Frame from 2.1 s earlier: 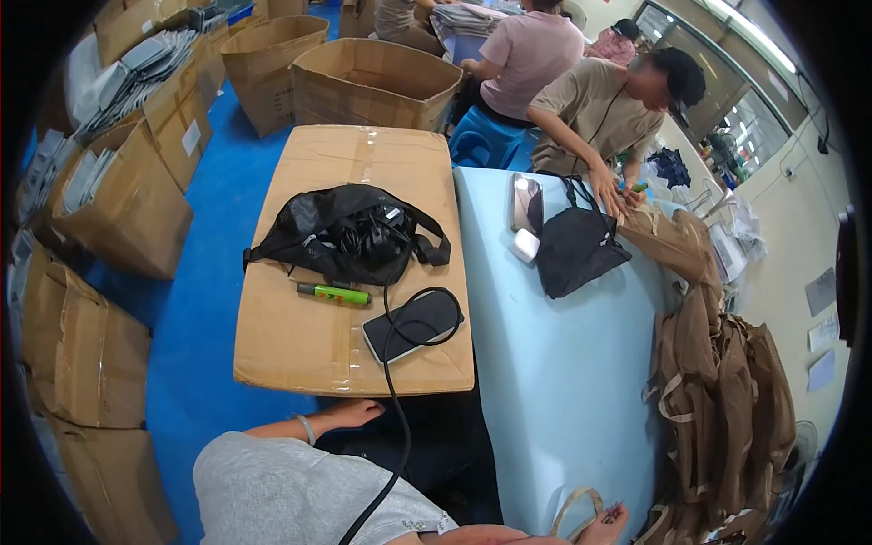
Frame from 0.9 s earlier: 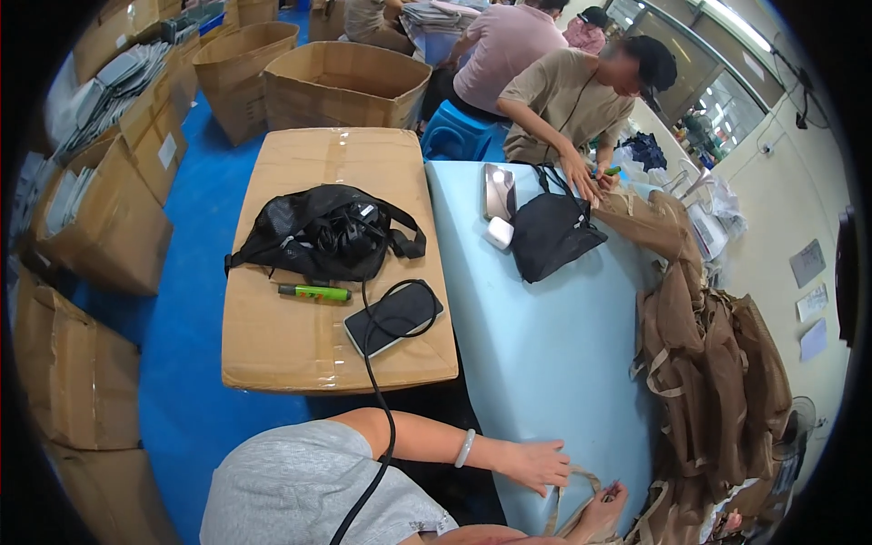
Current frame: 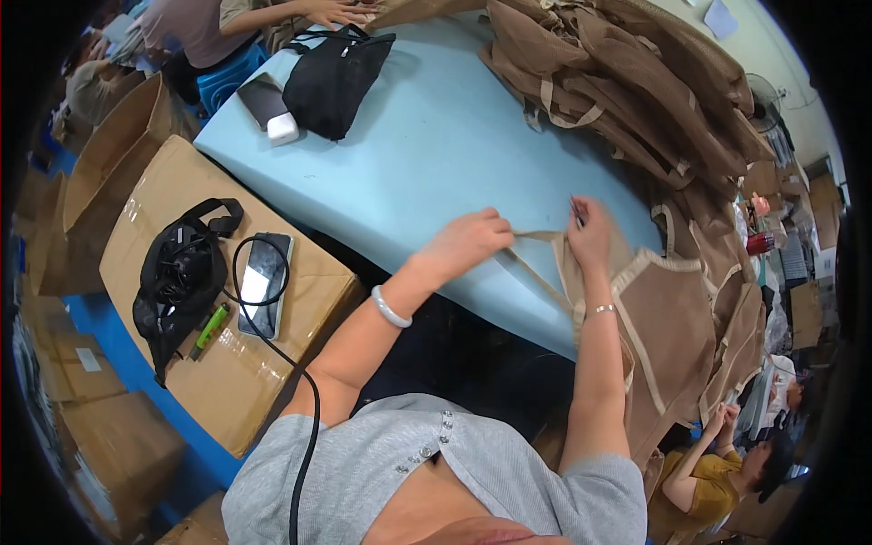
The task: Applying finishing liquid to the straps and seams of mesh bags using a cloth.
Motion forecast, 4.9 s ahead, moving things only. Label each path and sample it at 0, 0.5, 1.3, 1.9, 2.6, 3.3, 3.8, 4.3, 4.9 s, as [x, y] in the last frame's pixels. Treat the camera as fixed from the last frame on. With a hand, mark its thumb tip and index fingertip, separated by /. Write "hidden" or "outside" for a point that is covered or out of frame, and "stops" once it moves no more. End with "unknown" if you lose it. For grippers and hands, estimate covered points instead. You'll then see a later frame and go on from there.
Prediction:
brown mesh bag with tan straps: [654, 330] [645, 300] [618, 335] [626, 354] [620, 297] [597, 261] [637, 279] [659, 295] [648, 294]
blue and yellow thread snips: [578, 214] [504, 159] [530, 145] [504, 130] [494, 141] stops
left hand: [495, 248]/[501, 247] [434, 214]/[439, 208] [454, 200]/[449, 197] [455, 202]/[449, 201] [448, 207]/[447, 206] [453, 230]/[454, 226] [449, 227]/[449, 221] [538, 220]/[569, 180] [519, 220]/[526, 209]
right hand: [571, 216]/[574, 198] [507, 169]/[502, 150] [517, 159]/[524, 135] [495, 146]/[491, 116] [622, 309]/[645, 295] [608, 262]/[617, 241] [528, 222]/[523, 203] [594, 222]/[590, 209] [565, 239]/[553, 233]

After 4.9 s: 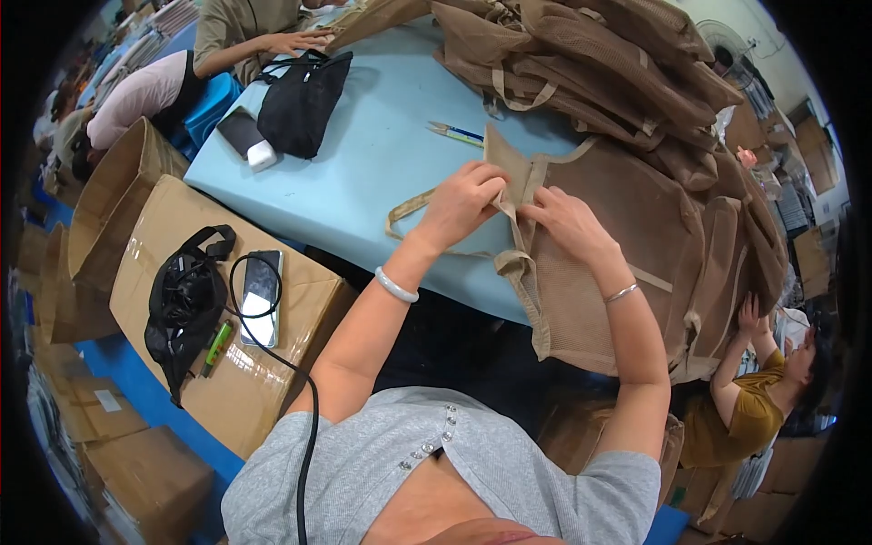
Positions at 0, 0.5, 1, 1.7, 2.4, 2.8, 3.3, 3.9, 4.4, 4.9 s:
brown mesh bag with tan straps: [616, 252] [613, 260] [597, 255] [564, 263] [578, 243] [589, 237] stops
clear plastic bottle with white cap: hidden hidden hidden hidden hidden [142, 142] [158, 156] [313, 169] [378, 198] [391, 202]
grey cloth: hidden hidden hidden hidden [90, 145] [90, 145] [99, 157] [188, 175] [570, 184] [501, 298]
left hand: [492, 205]/[495, 194] [531, 222]/[531, 211] [550, 259]/[575, 247] [352, 131]/[359, 119] [159, 120]/[110, 168] [158, 116]/[113, 151] [157, 126]/[129, 145] [346, 163]/[293, 109] [411, 219]/[373, 135] [407, 219]/[409, 155]
right hand: [542, 218]/[529, 213] [599, 194]/[597, 181] [617, 186]/[611, 172] [507, 187]/[486, 168] [456, 169]/[456, 168] [473, 175]/[467, 168] [450, 166]/[444, 159] [307, 98]/[306, 60] [614, 88]/[608, 87] [486, 186]/[473, 176]

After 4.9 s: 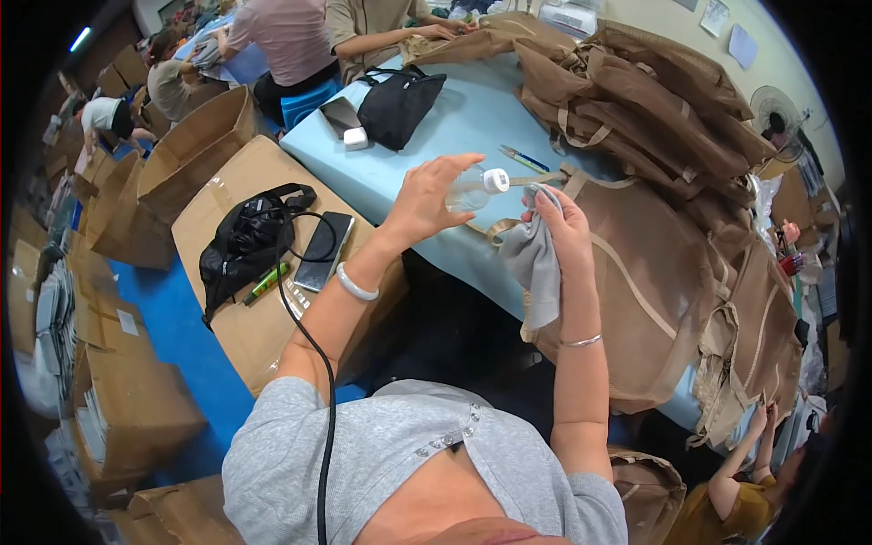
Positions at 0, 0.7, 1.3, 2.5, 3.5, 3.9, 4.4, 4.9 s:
clear plastic bottle with white cap: [459, 193] [442, 179] [436, 165] [431, 152] [430, 156] [414, 165] [275, 131] [243, 172]
grey cloth: [534, 262] [517, 247] [511, 245] [513, 248] [516, 251] [500, 252] [528, 246] [538, 222]
left hand: [469, 213]/[482, 157] [454, 201]/[488, 160] [444, 181]/[491, 155] [441, 157]/[491, 151] [438, 164]/[486, 153] [423, 178]/[449, 140] [298, 121]/[254, 117] [265, 161]/[212, 170]
right hand: [538, 193]/[530, 186] [516, 195]/[512, 195] [511, 195]/[506, 193] [502, 194]/[500, 192] [507, 196]/[501, 194] [521, 192]/[505, 194] [540, 192]/[533, 192] [542, 182]/[533, 175]

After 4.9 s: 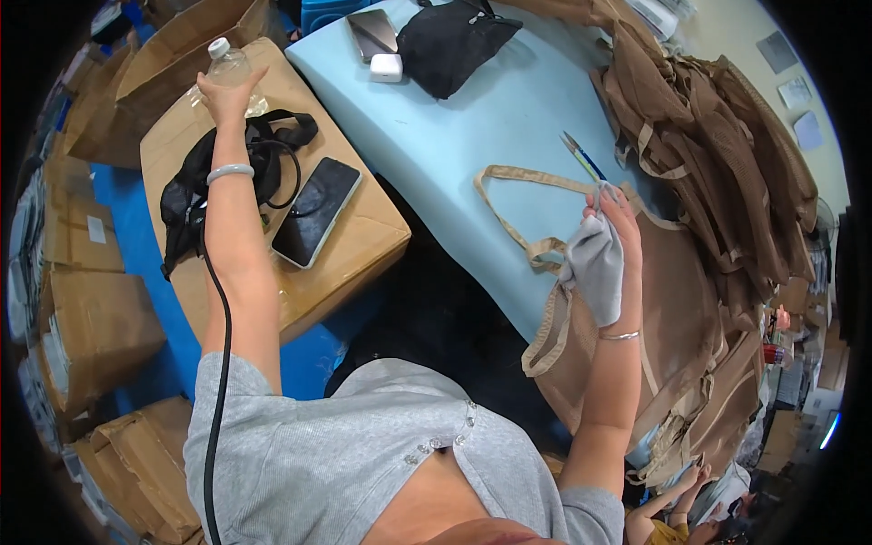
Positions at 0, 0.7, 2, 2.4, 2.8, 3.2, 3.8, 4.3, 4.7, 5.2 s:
brown mesh bag with tan straps: [651, 320] [651, 320] [638, 290] [639, 287] [636, 287] [639, 289] [643, 287] [644, 289] [643, 290] [640, 295]
grey cloth: [594, 262] [568, 241] [539, 242] [535, 245] [530, 248] [540, 248] [563, 253] stops
left hand: [264, 69]/[197, 75] [490, 173]/[502, 152] [486, 222]/[493, 201] [487, 219]/[490, 199] [486, 221]/[493, 200] [483, 221]/[489, 201] [481, 220]/[489, 200] [480, 219]/[490, 199] [481, 219]/[491, 200] [484, 245]/[490, 229]
right hand: [606, 205]/[597, 190] [573, 172]/[569, 170] [519, 185]/[525, 179] [511, 190]/[518, 182] [508, 190]/[514, 185] [523, 189]/[531, 184] [556, 192]/[566, 189] [552, 191]/[558, 185] [554, 187]/[562, 183] [560, 186]/[566, 182]

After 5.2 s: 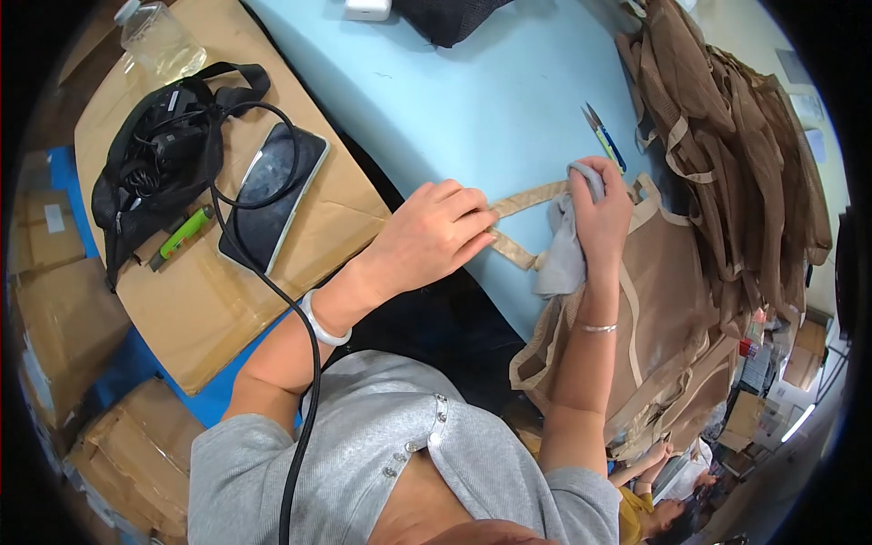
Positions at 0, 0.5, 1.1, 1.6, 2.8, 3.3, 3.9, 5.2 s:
grey cloth: [564, 243] [538, 261] [529, 268] [528, 267] [543, 266] [525, 268] [538, 265] [532, 268]
right hand: [577, 170]/[583, 165] [536, 203]/[536, 189] [522, 205]/[530, 195] [522, 200]/[533, 188] [534, 200]/[545, 190] [512, 205]/[524, 192] [527, 198]/[539, 189] [515, 207]/[529, 196]

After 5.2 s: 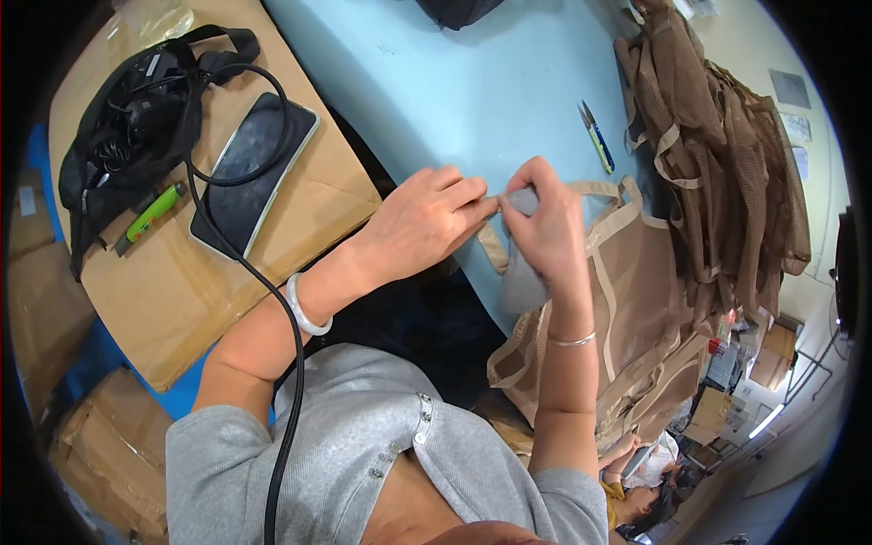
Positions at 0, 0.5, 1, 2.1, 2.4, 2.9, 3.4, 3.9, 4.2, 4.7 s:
grey cloth: [520, 259] [522, 256] [531, 252] [528, 253] [520, 258] [520, 258] [549, 249] [523, 255] [526, 254] [518, 258]
right hand: [506, 196]/[522, 186] [517, 190]/[529, 180] [530, 184]/[541, 176] [523, 187]/[538, 178] [508, 195]/[520, 186] [510, 194]/[526, 186] [562, 189]/[573, 183] [518, 195]/[531, 185] [516, 198]/[529, 188] [512, 202]/[525, 193]

